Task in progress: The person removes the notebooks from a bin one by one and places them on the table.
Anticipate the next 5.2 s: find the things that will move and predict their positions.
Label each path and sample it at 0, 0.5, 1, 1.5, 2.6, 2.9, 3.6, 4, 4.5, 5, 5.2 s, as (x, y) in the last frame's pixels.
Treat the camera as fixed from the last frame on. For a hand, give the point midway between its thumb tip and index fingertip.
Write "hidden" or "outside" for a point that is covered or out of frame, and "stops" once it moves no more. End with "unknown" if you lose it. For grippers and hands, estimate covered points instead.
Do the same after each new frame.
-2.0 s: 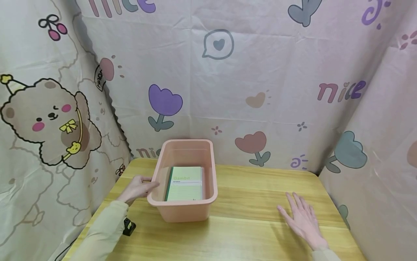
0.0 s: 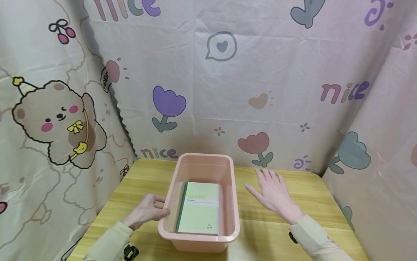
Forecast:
pink plastic bin: (201, 201) (204, 203) (207, 205) (209, 206) stops
left hand: (164, 211) (167, 214) (170, 216) stops
right hand: (248, 179) (227, 170) (204, 169) (193, 175) (189, 196) (191, 197) (191, 196) (191, 197) (190, 196) stops

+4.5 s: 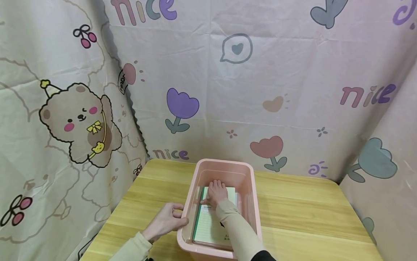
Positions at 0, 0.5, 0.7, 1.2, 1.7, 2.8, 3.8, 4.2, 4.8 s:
green notebook: (215, 215) (215, 215) (217, 214) (218, 213) (219, 208) (239, 168) (284, 187) (279, 201) (276, 206)
left hand: (183, 218) (183, 218) (183, 218) (182, 219) (181, 218) (177, 221) (174, 222) stops
right hand: (202, 198) (201, 196) (202, 195) (202, 194) (200, 188) (219, 145) (264, 167) (261, 182) (259, 183)

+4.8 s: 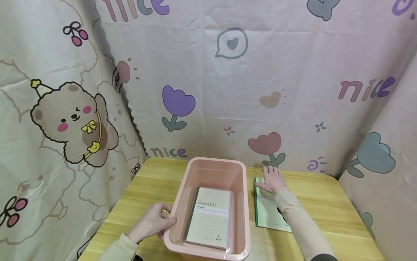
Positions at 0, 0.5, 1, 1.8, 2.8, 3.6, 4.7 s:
right hand: (257, 180) (255, 178) (251, 170) (216, 168) (199, 190) (195, 201) (195, 199)

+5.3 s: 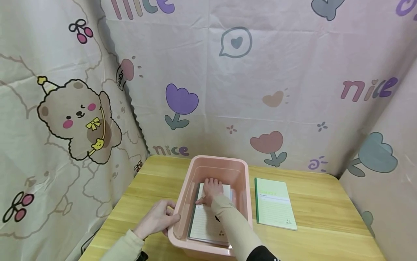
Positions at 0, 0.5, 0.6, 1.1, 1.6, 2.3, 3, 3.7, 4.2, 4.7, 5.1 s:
gray notebook: (210, 212) (211, 211) (212, 211) (214, 208) (217, 203) (217, 184) (245, 163) (306, 190) (320, 204) (319, 208) (318, 212)
right hand: (197, 196) (197, 192) (197, 192) (197, 189) (197, 183) (195, 163) (221, 140) (280, 168) (297, 185) (297, 182) (295, 182)

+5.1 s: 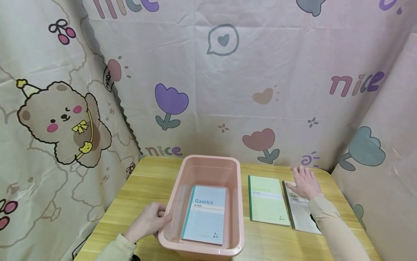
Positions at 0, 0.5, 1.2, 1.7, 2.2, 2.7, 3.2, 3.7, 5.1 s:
right hand: (287, 179) (282, 176) (250, 166) (220, 166) (196, 172) (190, 177) (192, 186) (192, 195) (192, 196)

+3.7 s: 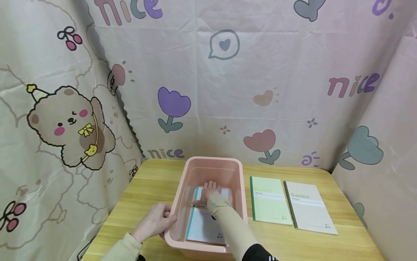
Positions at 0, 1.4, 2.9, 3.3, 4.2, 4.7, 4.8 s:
blue notebook: (208, 214) (207, 214) (208, 209) (211, 207) (213, 200) (213, 185) (214, 180)
right hand: (195, 195) (195, 197) (192, 192) (193, 191) (192, 182) (190, 166) (191, 160)

